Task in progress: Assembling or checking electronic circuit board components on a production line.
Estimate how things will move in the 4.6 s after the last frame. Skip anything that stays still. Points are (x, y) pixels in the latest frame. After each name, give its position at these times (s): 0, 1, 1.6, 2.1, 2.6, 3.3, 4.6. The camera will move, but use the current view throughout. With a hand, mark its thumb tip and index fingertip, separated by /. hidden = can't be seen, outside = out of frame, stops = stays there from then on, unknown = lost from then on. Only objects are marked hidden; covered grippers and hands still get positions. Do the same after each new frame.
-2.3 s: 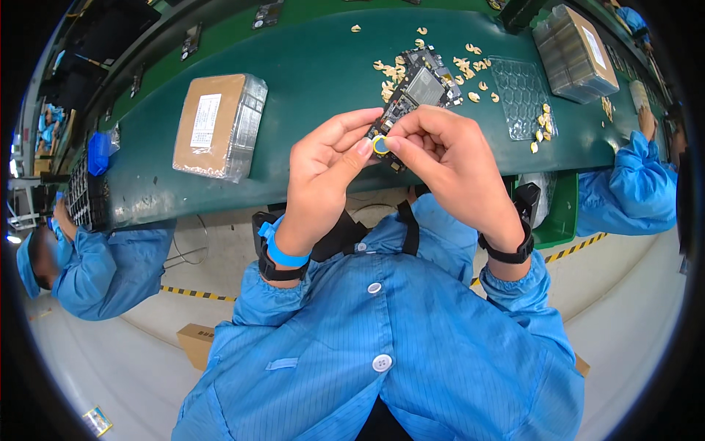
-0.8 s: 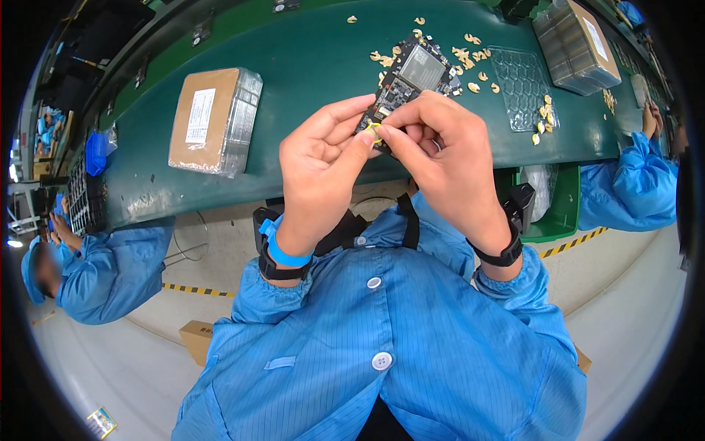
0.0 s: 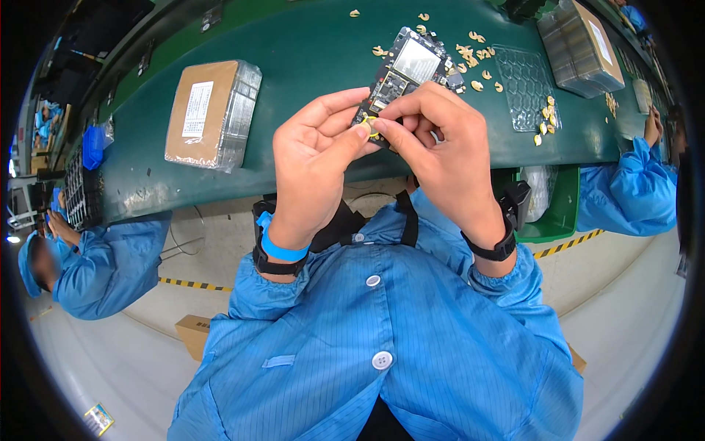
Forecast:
black circuit board: (404, 79) (376, 34) outside outside stops
black circuit board: hidden outside outside outside outside (455, 83) (461, 113)
yellow-rimmed coin battery: (371, 128) (360, 79) hidden hidden outside stops
yellow-rimmed coin battery: hidden hidden hidden hidden hidden (543, 125) (420, 152)
left hand: (363, 125)/(364, 89) (349, 99)/(348, 57) (346, 119)/(344, 99) (339, 112)/(338, 92) (333, 109)/(333, 93) (401, 125)/(405, 110) (410, 149)/(409, 148)
right hand: (387, 125)/(396, 116) (403, 64)/(407, 78) outside outside outside (539, 133)/(546, 125) (434, 164)/(434, 155)

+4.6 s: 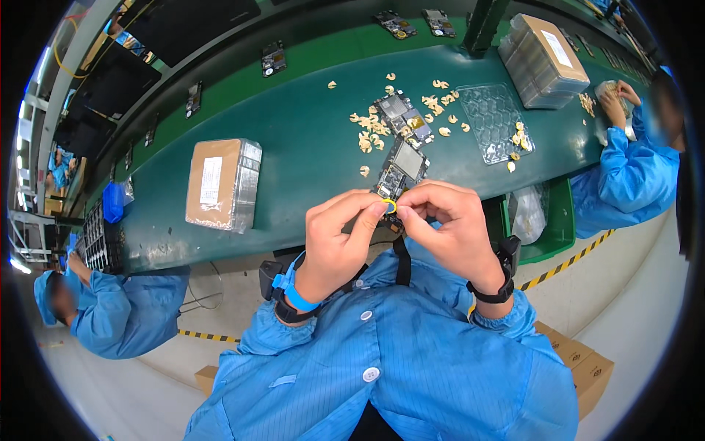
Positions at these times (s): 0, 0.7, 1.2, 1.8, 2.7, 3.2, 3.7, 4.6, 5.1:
black circuit board: (401, 176) (377, 175) (324, 162) (343, 168) (352, 163) (353, 164) (358, 167) (360, 170) (354, 152)
yellow-rimmed coin battery: (389, 206) (362, 189) (331, 178) (352, 184) (350, 194) (351, 197) (353, 197) (351, 199) (348, 182)
left hand: (380, 205)/(380, 204) (353, 192)/(360, 190) (321, 179)/(334, 178) (346, 188)/(356, 184) (337, 190)/(345, 169) unknown
right hand: (401, 214)/(401, 207) (404, 194)/(402, 191) (342, 186)/(344, 176) (366, 189)/(364, 179) (360, 191)/(364, 191) (362, 196)/(367, 198) (362, 199)/(372, 203) (368, 202)/(360, 189) (376, 178)/(386, 179)

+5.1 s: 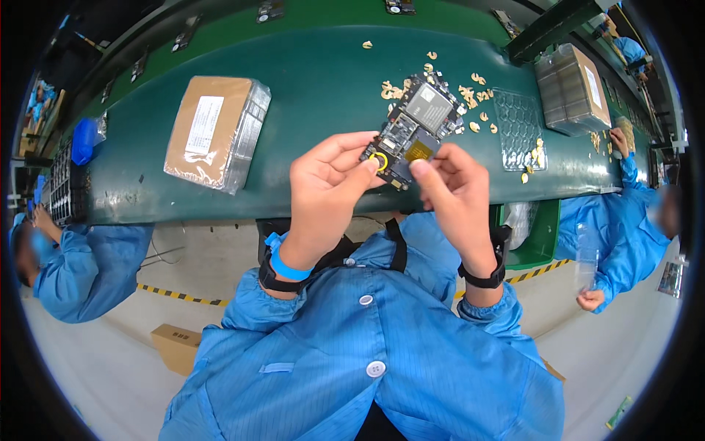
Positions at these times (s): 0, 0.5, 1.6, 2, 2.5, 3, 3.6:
black circuit board: (413, 132) (418, 49) (464, 9) outside (483, 8) stops
black circuit board: (401, 6) (401, 6) (401, 6) (401, 6) outside (452, 95) (423, 135)
yellow-rimmed coin battery: (378, 161) (408, 92) (455, 30) (470, 25) (490, 19) stops
left hand: (371, 161)/(374, 134) (354, 132)/(358, 110) (373, 136)/(360, 110) (354, 146)/(343, 120) (350, 146)/(345, 125) (408, 142)/(416, 128) (390, 169)/(393, 142)
right hand: (413, 163)/(420, 167) (430, 76)/(427, 82) (469, 19)/(474, 26) (451, 12)/(463, 10) (426, 12)/(440, 2) (417, 115)/(434, 91) (525, 173)/(528, 165)

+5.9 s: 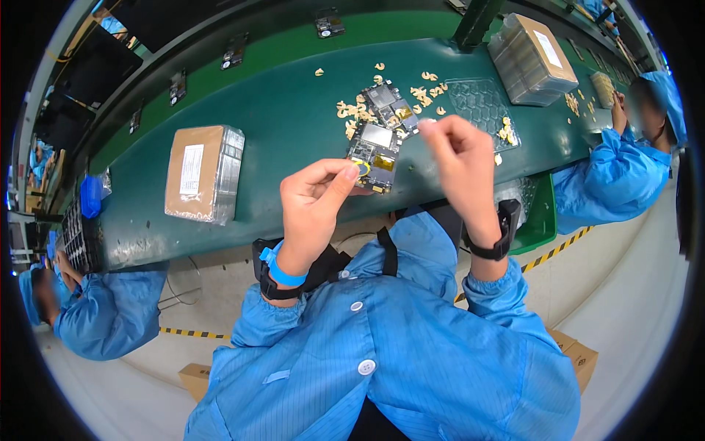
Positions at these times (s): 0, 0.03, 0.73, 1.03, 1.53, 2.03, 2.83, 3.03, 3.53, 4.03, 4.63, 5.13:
black circuit board: (373, 157) (373, 156) (369, 155) (366, 157) (365, 136) (369, 136) (376, 137) (379, 139) (376, 146) (356, 125) (386, 17) (386, 17)
black circuit board: (328, 23) (328, 23) (328, 23) (328, 23) (328, 23) (328, 23) (328, 23) (328, 23) (328, 23) (328, 23) (399, 5) (336, 85)
yellow-rimmed coin battery: (361, 168) (362, 168) (361, 177) (368, 174) (339, 181) (340, 180) (340, 188) (343, 194) (347, 196) (330, 160) (384, 27) (384, 27)
left hand: (351, 168)/(363, 166) (351, 167)/(363, 165) (358, 180)/(368, 177) (354, 185)/(360, 166) (328, 171)/(338, 145) (338, 179)/(343, 146) (343, 182)/(346, 146) (344, 185)/(348, 149) unknown
right hand: (416, 139)/(420, 139) (408, 145)/(414, 143) (383, 181)/(380, 167) (380, 182)/(380, 175) (361, 179)/(362, 179) (360, 183)/(367, 182) (364, 188)/(360, 174) (368, 192)/(362, 179) (375, 192)/(367, 180) (370, 146)/(379, 148) (411, 22)/(424, 9) (361, 125)/(366, 118)

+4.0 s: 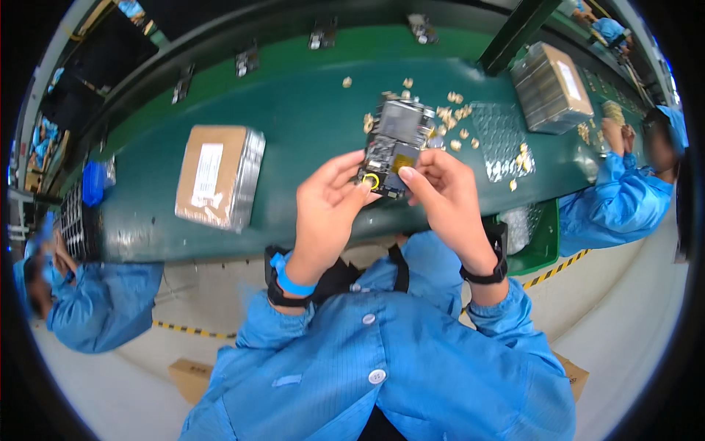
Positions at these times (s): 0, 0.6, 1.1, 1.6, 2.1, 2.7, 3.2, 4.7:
black circuit board: (394, 147) (421, 35) stops
black circuit board: (421, 28) (436, 29) (385, 122) (447, 170) (422, 154) (441, 215) (424, 201) (412, 192)
yellow-rimmed coin battery: (370, 181) (420, 46) stops
yellow-rimmed coin battery: hidden hidden hidden hidden (507, 186) (401, 210) (393, 212) (395, 195)
left hand: (367, 184)/(366, 153) (340, 185)/(332, 157) (371, 181)/(369, 161) (401, 204)/(396, 193) (375, 190)/(357, 151) (400, 219)/(403, 220) (390, 214)/(396, 216) (385, 199)/(392, 200)
right hand: (405, 168)/(412, 171) (439, 41)/(454, 29) (395, 145)/(400, 139) (480, 184)/(492, 175) (508, 192)/(512, 190) (419, 210)/(420, 203) (409, 219)/(411, 211) (410, 202)/(410, 193)

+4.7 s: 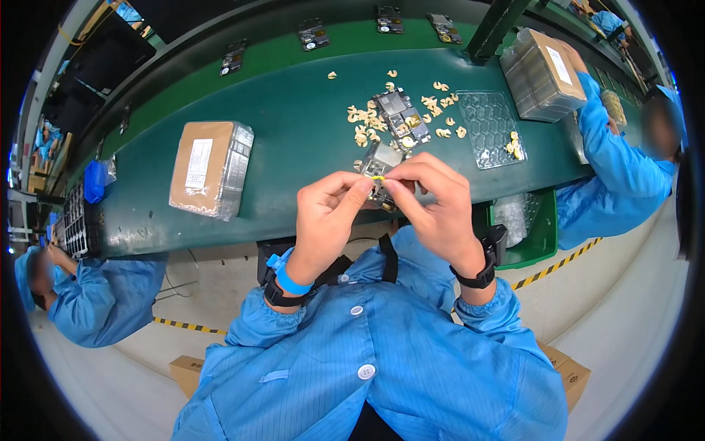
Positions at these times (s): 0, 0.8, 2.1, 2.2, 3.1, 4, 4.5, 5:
black circuit board: (381, 169) (378, 179) (381, 158) (381, 158) (381, 154) (379, 158) (379, 163) (364, 144)
yellow-rimmed coin battery: (377, 179) (369, 193) (356, 193) (355, 192) (345, 181) (349, 192) (349, 198) (338, 180)
left hand: (367, 182)/(376, 185) (363, 188)/(375, 194) (355, 191)/(361, 159) (357, 194)/(359, 160) (346, 182)/(354, 158) (347, 188)/(350, 159) (353, 198)/(353, 164) (342, 182)/(342, 157)
right hand: (391, 185)/(390, 176) (389, 200)/(392, 186) (373, 192)/(379, 190) (374, 193)/(380, 191) (367, 197)/(360, 180) (372, 199)/(365, 184) (376, 205)/(368, 193) (385, 174)/(395, 169)

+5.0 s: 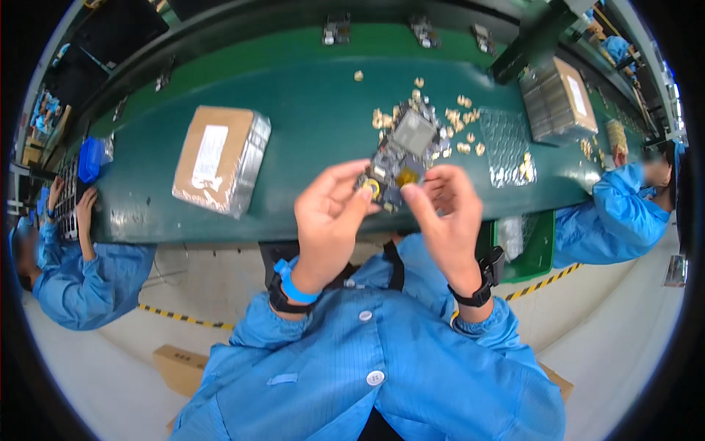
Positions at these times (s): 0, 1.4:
black circuit board: (401, 154) (432, 23)
black circuit board: (424, 31) (436, 148)
yellow-rimmed coin battery: (370, 189) (426, 34)
left hand: (367, 189)/(368, 163) (387, 188)/(390, 170)
right hand: (410, 185)/(420, 180) (413, 169)/(418, 166)

